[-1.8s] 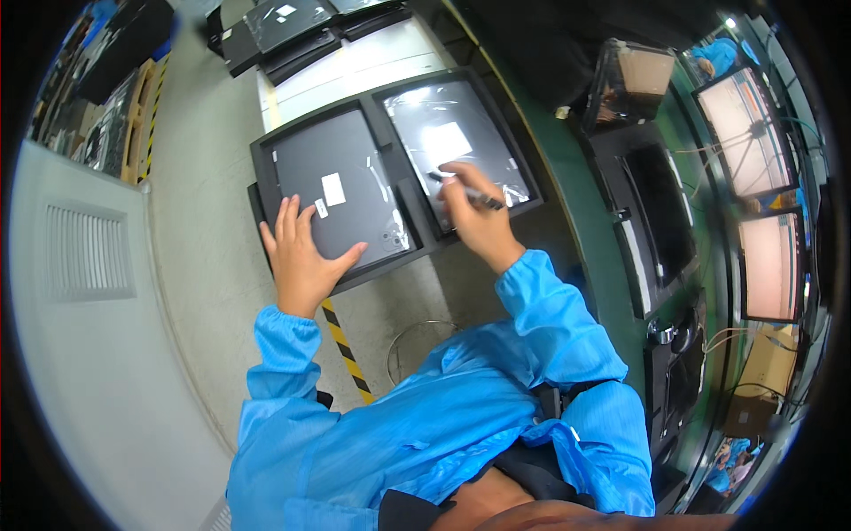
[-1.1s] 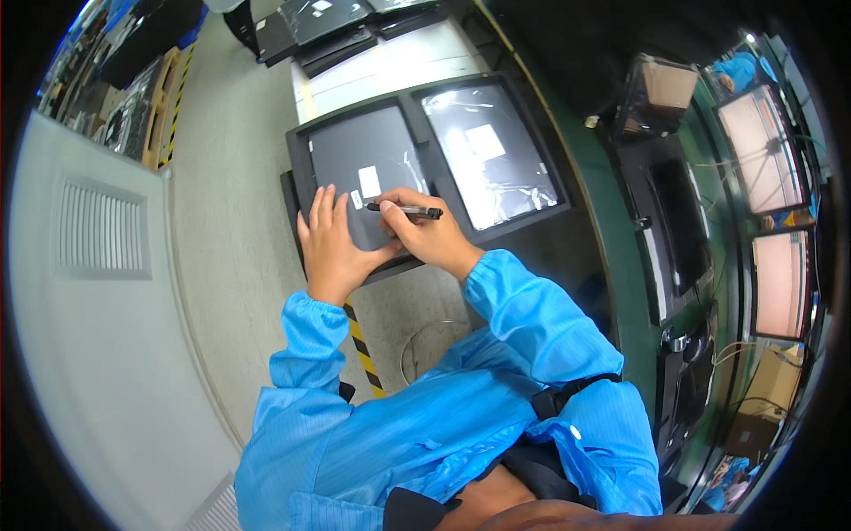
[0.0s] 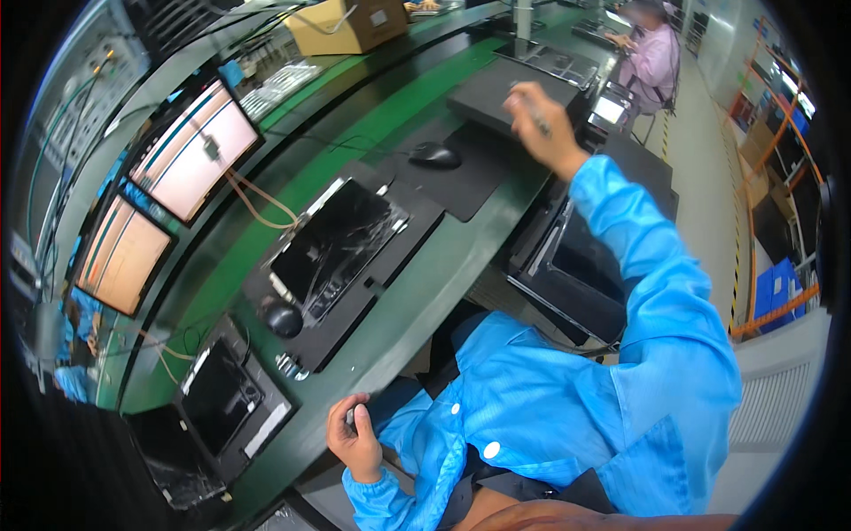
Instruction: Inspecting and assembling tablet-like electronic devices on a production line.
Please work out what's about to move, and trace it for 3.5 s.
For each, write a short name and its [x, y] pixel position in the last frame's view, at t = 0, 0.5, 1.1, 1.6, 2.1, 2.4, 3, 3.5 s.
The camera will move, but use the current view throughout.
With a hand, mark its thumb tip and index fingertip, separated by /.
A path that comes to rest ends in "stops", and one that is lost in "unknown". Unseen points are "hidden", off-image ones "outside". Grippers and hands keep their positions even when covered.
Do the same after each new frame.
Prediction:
black marker pen: [532, 112] [591, 76] [614, 72] [535, 157] [376, 318] [372, 422] [298, 482] [312, 504]
black foam tray: [503, 96] [503, 96] [457, 125] [277, 377] outside outside outside outside
black tablet: [558, 64] [545, 62] [561, 34] [520, 96] hidden hidden hidden hidden
left hand: [356, 411]/[356, 403] [486, 166]/[480, 172] [376, 176]/[379, 174] outside/[274, 530] outside outside outside outside
right hand: [516, 103]/[514, 98] [568, 79]/[592, 87] [606, 62]/[619, 62] [541, 111]/[559, 104] [357, 317]/[348, 317] [375, 429]/[360, 434] [294, 505]/[289, 486] [311, 525]/[295, 503]

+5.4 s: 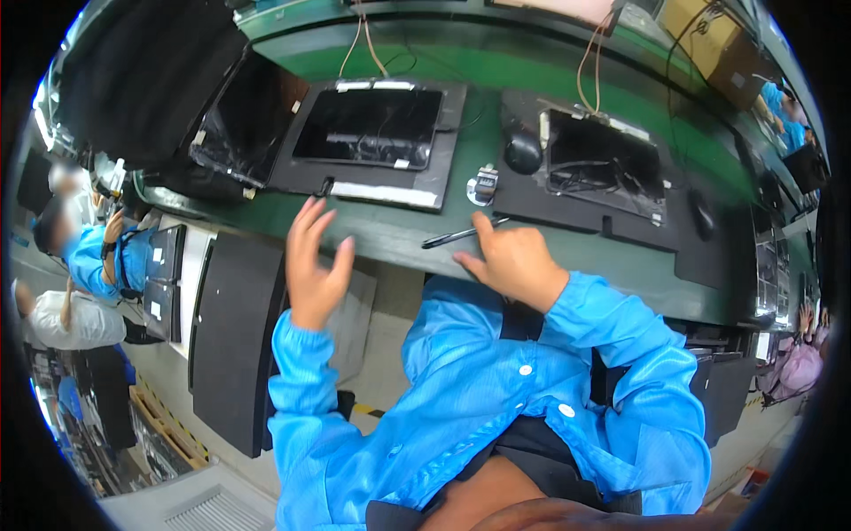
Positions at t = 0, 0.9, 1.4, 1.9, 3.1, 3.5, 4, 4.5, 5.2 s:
black tablet: [368, 126] [368, 124] [458, 104] [723, 401] hidden hidden hidden hidden hidden
black tablet: hidden hidden [772, 272] [772, 272] [556, 163] [329, 181] [339, 181] [337, 187] [322, 176]
left hand: [346, 245]/[333, 217] [327, 155]/[345, 168] [448, 191]/[455, 188] [639, 416]/[673, 389] [543, 248]/[547, 201] [318, 208]/[324, 192] [327, 212]/[327, 197] [325, 214]/[327, 199] [306, 212]/[309, 192]
right hand: [472, 257]/[486, 240] [412, 143]/[414, 127] [569, 163]/[586, 115] [748, 395]/[734, 410] [619, 270]/[618, 255] [506, 161]/[516, 129] [500, 168]/[506, 134] [502, 172]/[508, 138] [424, 157]/[417, 140]

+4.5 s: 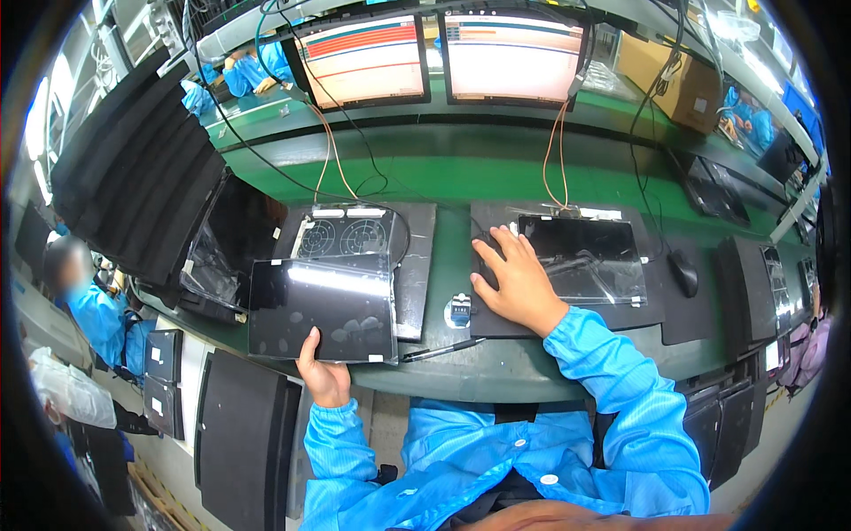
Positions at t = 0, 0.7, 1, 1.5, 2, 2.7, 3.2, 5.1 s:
black tablet: [322, 311] [308, 300] [306, 297] [309, 299] [346, 251] stops
black tablet with film: hidden hidden hidden hidden hidden hidden [669, 169] [756, 281]
left hand: [314, 334]/[315, 318] [296, 333]/[297, 313] [293, 329]/[298, 310] [302, 327]/[300, 308] [325, 253]/[344, 250] [314, 265]/[284, 251] [291, 306]/[286, 297] [325, 318]/[322, 309]
right hand: [478, 282]/[481, 247] [402, 274]/[395, 258] [379, 293]/[375, 276] [385, 300]/[380, 289] [397, 300]/[411, 249] [381, 305]/[391, 259] [702, 193]/[696, 196] [786, 304]/[780, 306]

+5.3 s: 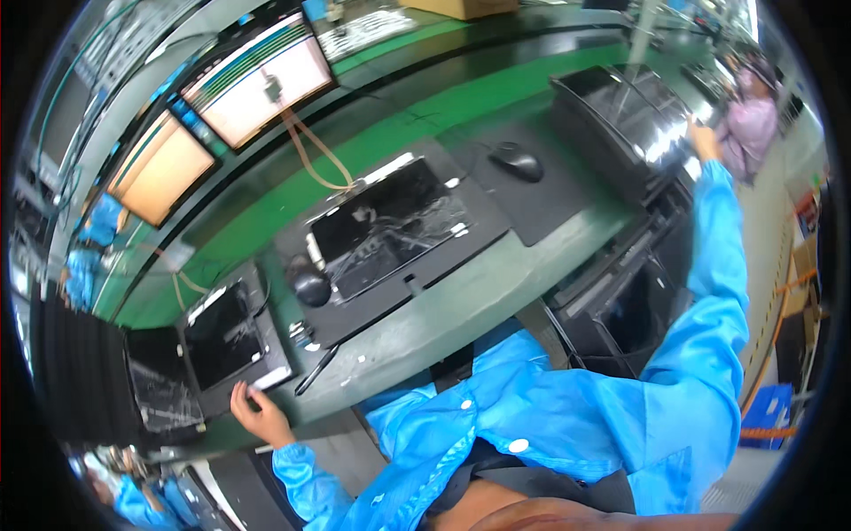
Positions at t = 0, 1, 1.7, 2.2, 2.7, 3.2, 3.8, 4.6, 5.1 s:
black tablet with film: [386, 226] [402, 218] [243, 489] [236, 490] [243, 491] stops
black tablet with film: [632, 113] hidden hidden [626, 119] [626, 119] [622, 114] [391, 240] [305, 311] [307, 315]
left hand: [251, 395]/[244, 389] [448, 253]/[417, 222] [235, 504]/[235, 498] [247, 475]/[237, 485] [456, 338]/[447, 341] [444, 335]/[436, 339] [439, 297]/[413, 248] [298, 357]/[301, 340] [301, 359]/[305, 342]
right hand: [676, 119]/[691, 130] [484, 171]/[480, 162] [544, 142]/[540, 118] [537, 168]/[538, 140] [523, 190]/[520, 164] [608, 137]/[633, 119] [476, 259]/[457, 239] [385, 291]/[377, 278] [383, 300]/[377, 287]

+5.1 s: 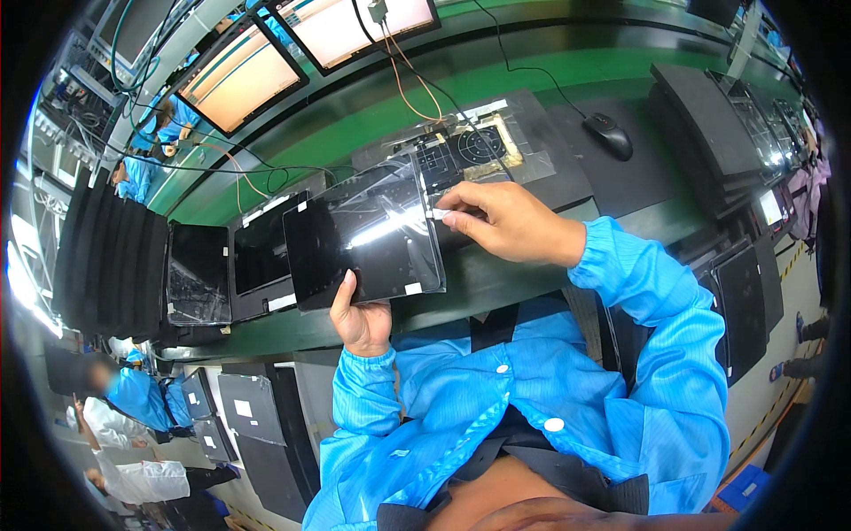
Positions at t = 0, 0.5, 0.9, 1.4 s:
black tablet with film: [363, 232] [398, 204] [475, 159] [469, 167]
left hand: [347, 277]/[354, 261] [395, 238]/[395, 218] [519, 274]/[505, 286] [450, 233]/[408, 168]
right hand: [449, 226]/[445, 213] [507, 163]/[519, 166] [561, 149]/[544, 152] [539, 200]/[546, 156]

